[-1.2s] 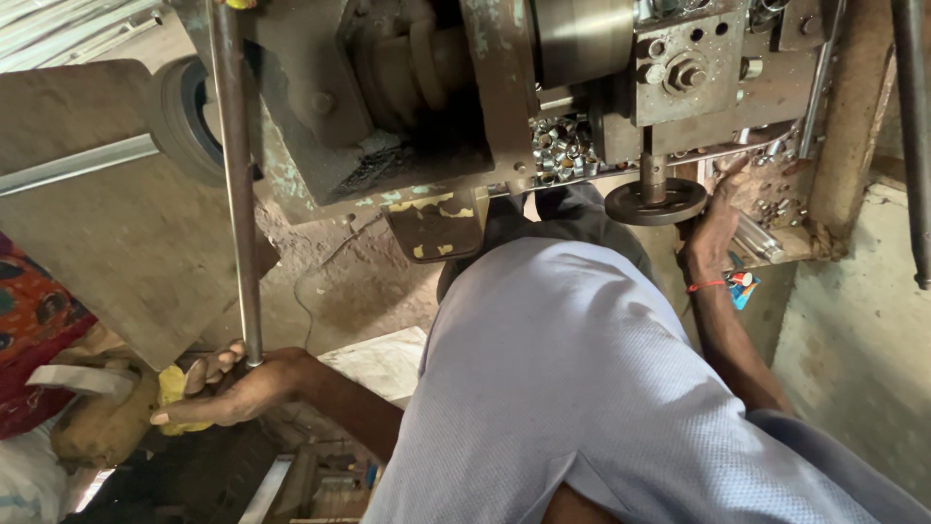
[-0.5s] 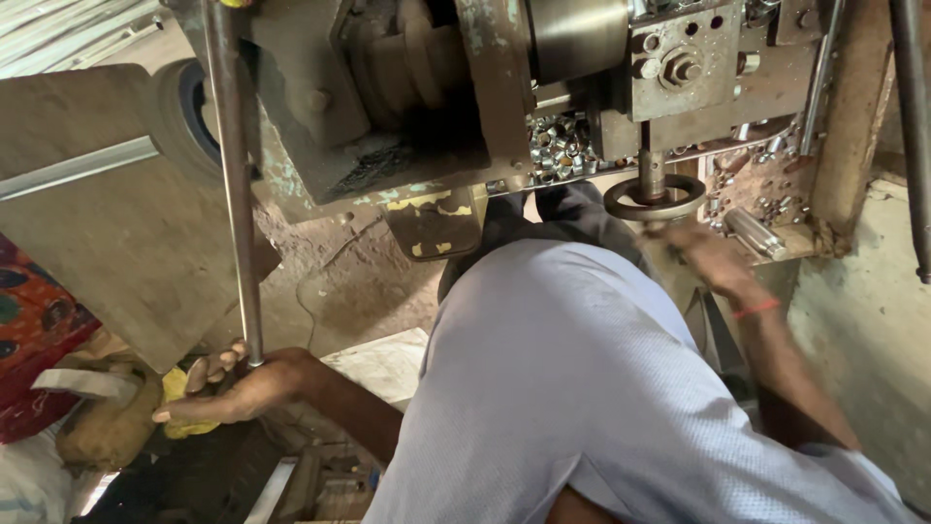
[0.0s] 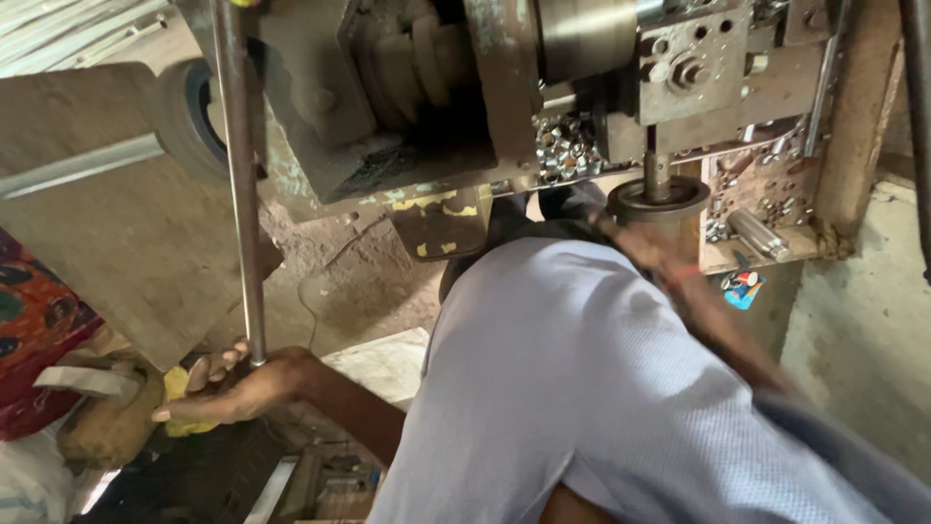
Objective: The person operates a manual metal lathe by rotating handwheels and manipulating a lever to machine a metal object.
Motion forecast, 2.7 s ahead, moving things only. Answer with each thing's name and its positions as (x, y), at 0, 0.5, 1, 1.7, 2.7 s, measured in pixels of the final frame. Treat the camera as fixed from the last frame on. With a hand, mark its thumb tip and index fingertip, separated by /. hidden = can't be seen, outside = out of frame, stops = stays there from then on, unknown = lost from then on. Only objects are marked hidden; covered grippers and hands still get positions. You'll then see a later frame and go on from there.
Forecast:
right hand: (620, 216)/(614, 205) (647, 197)/(631, 213) (746, 155)/(683, 184) (681, 187)/(665, 187) (620, 202)/(622, 194)

